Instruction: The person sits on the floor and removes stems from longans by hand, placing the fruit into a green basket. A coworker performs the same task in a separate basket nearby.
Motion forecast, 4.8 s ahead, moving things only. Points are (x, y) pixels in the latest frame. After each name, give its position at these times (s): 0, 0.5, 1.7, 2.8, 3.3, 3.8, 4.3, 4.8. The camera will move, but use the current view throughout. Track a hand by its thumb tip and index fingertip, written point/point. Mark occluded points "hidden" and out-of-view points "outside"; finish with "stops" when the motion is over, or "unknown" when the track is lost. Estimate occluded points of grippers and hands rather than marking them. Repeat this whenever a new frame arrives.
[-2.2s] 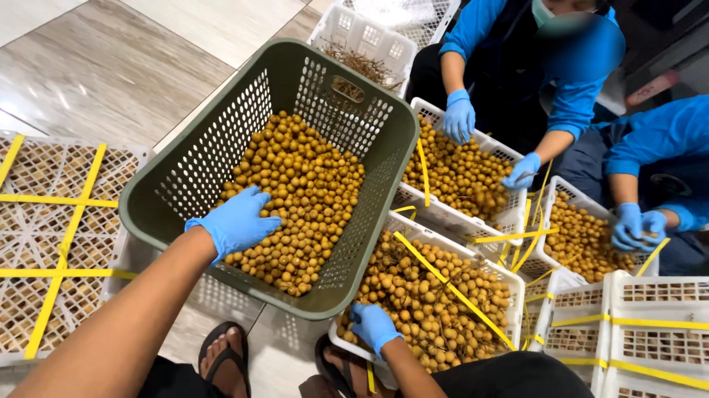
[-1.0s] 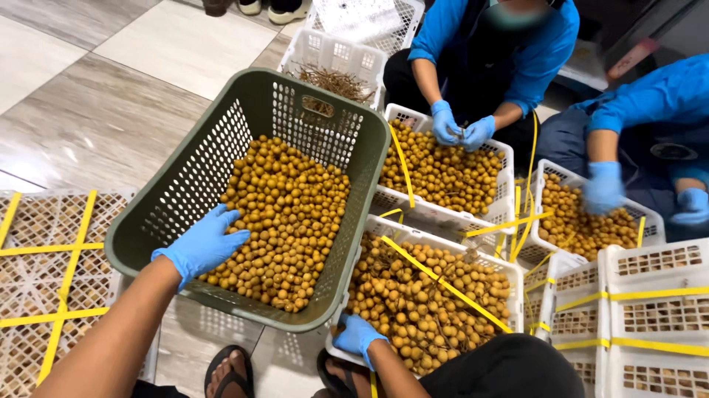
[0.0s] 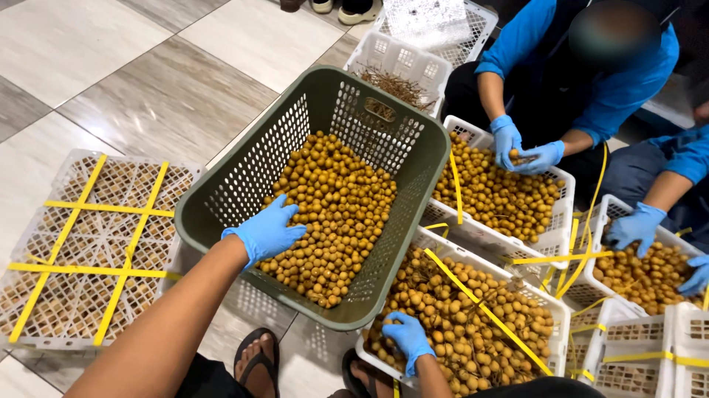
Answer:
longan sprig with branching stem: hidden hidden hidden hidden (420, 302) (422, 269) (377, 247) (337, 231)
left hand: (305, 230)/(294, 205) (340, 255)/(337, 239) (309, 256)/(333, 236) (329, 246)/(331, 238) (330, 246)/(333, 239) (357, 264)/(378, 261) (347, 261)/(355, 243) (312, 220)/(317, 222)
right hand: (385, 329)/(384, 325) (410, 323)/(410, 319) (383, 247)/(355, 239) (379, 356)/(382, 351) (418, 309)/(422, 309) (451, 255)/(436, 244) (411, 240)/(397, 228) (372, 234)/(365, 232)

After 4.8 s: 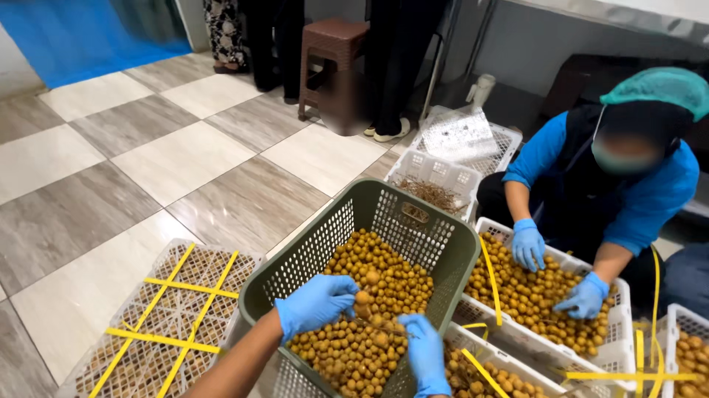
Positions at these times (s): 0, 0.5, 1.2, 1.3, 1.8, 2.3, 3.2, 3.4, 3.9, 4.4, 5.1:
longan sprig with branching stem: (374, 313) (361, 320) (356, 311) (356, 309) (362, 305) (367, 303) (370, 283) (367, 281) (369, 281) (373, 287) (382, 287)
left hand: (354, 299)/(358, 302) (349, 307)/(349, 312) (351, 297)/(347, 301) (353, 298)/(348, 303) (349, 302)/(346, 306) (339, 287)/(338, 291) (351, 291)/(359, 292) (356, 298)/(354, 305) (357, 294)/(356, 307) (358, 301)/(357, 305) (358, 303)/(357, 310)
right hand: (407, 320)/(401, 319) (376, 307)/(371, 290) (355, 301)/(356, 299) (357, 301)/(355, 299) (376, 291)/(371, 282) (394, 290)/(391, 279) (369, 302)/(368, 291) (365, 304)/(366, 293) (370, 303)/(370, 285) (372, 300)/(371, 295) (386, 295)/(385, 282)

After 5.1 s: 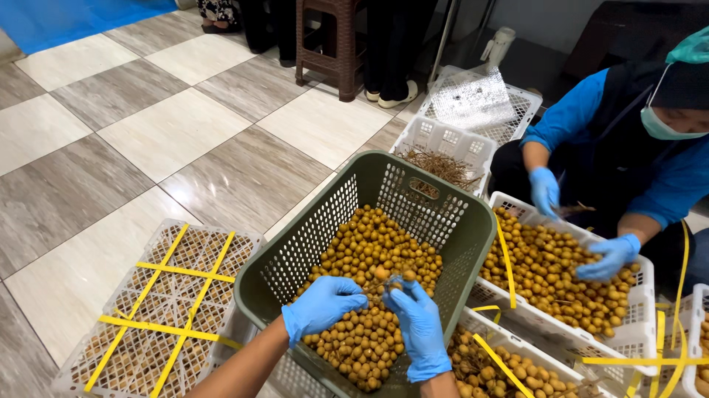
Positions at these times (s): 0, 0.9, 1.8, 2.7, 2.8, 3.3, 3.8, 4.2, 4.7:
longan sprig with branching stem: (391, 281) (379, 286) (358, 307) (355, 279) (353, 264) hidden hidden hidden hidden
left hand: (364, 301)/(363, 307) (360, 302)/(358, 304) (344, 316)/(341, 314) (351, 288)/(352, 283) (356, 268)/(355, 268) (370, 253)/(365, 253) (329, 251)/(324, 247) (332, 265)/(326, 263) (363, 290)/(366, 287)
right hand: (396, 290)/(395, 275) (395, 293)/(391, 277) (366, 319)/(365, 295) (392, 298)/(393, 279) (370, 301)/(365, 288) (401, 252)/(396, 255) (381, 264)/(377, 260) (344, 338)/(347, 337) (366, 272)/(365, 279)

